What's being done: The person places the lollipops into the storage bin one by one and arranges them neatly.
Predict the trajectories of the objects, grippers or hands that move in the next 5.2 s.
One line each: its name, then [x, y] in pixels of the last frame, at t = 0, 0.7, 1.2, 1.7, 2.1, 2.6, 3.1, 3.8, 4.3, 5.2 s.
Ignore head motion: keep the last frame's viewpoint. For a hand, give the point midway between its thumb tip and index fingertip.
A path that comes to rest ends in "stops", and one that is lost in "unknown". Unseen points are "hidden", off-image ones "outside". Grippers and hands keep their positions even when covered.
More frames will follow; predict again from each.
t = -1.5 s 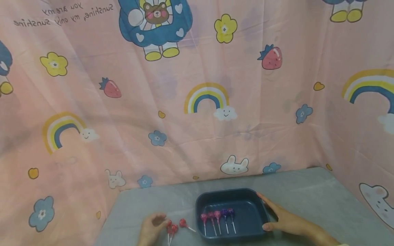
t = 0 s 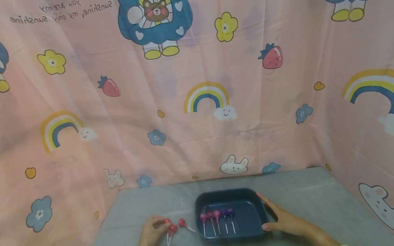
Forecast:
red lollipop: [168, 224] [167, 222] [170, 215] [176, 209] [181, 205] [188, 201] [197, 200] [210, 199] [217, 200] [231, 203]
left hand: [176, 220] [174, 217] [177, 210] [183, 203] [189, 200] [195, 196] [204, 194] [216, 194] [224, 195] [237, 197]

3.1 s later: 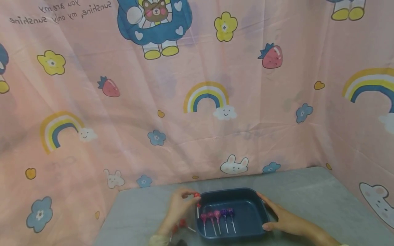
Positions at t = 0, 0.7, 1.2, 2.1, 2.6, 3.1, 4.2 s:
red lollipop: [198, 200] [210, 199] [218, 200] [232, 203] [235, 205] [237, 207] [238, 211]
left hand: [204, 194] [217, 194] [224, 195] [237, 197] [240, 199] [243, 203] [245, 207]

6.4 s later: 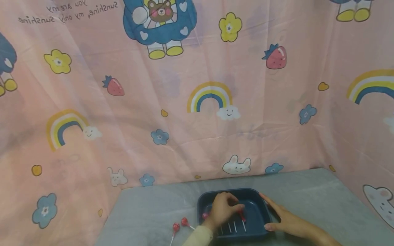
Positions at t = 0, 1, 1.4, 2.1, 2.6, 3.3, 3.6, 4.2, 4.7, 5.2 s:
red lollipop: [175, 230] [175, 230] [175, 230] [175, 230] [175, 230] [176, 229] [176, 229] [176, 229] [176, 223] [179, 213]
left hand: [246, 202] [202, 190] [183, 197] [179, 219] [180, 223] [182, 224] [183, 224] [182, 223] [181, 217] [185, 207]

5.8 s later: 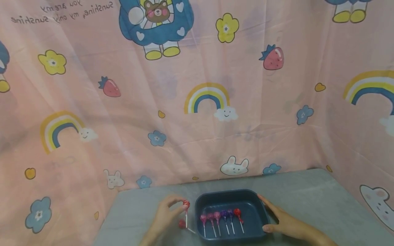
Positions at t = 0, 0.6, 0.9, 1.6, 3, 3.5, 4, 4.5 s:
red lollipop: [187, 207] [199, 202] [206, 202] [221, 202] [241, 206] [244, 207] [244, 209] [245, 211]
left hand: [192, 201] [204, 197] [211, 196] [227, 197] [247, 201] [250, 202] [249, 204] [250, 206]

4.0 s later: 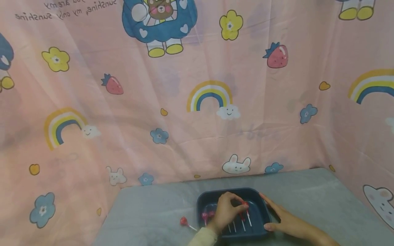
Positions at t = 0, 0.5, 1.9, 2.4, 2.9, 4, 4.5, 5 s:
left hand: [251, 203] [252, 205] [253, 207] [252, 208] [252, 208] [247, 196] [215, 194] [189, 206]

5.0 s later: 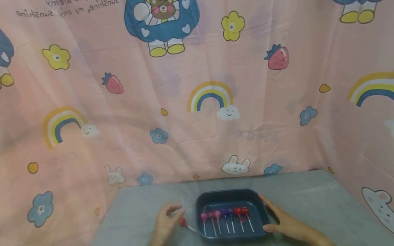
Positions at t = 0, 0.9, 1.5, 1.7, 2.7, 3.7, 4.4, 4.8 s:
red lollipop: [184, 223] [184, 223] [184, 218] [185, 215] [186, 207] [208, 197] [225, 199] [234, 203]
left hand: [188, 207] [190, 219] [189, 214] [191, 210] [192, 202] [214, 192] [231, 194] [240, 198]

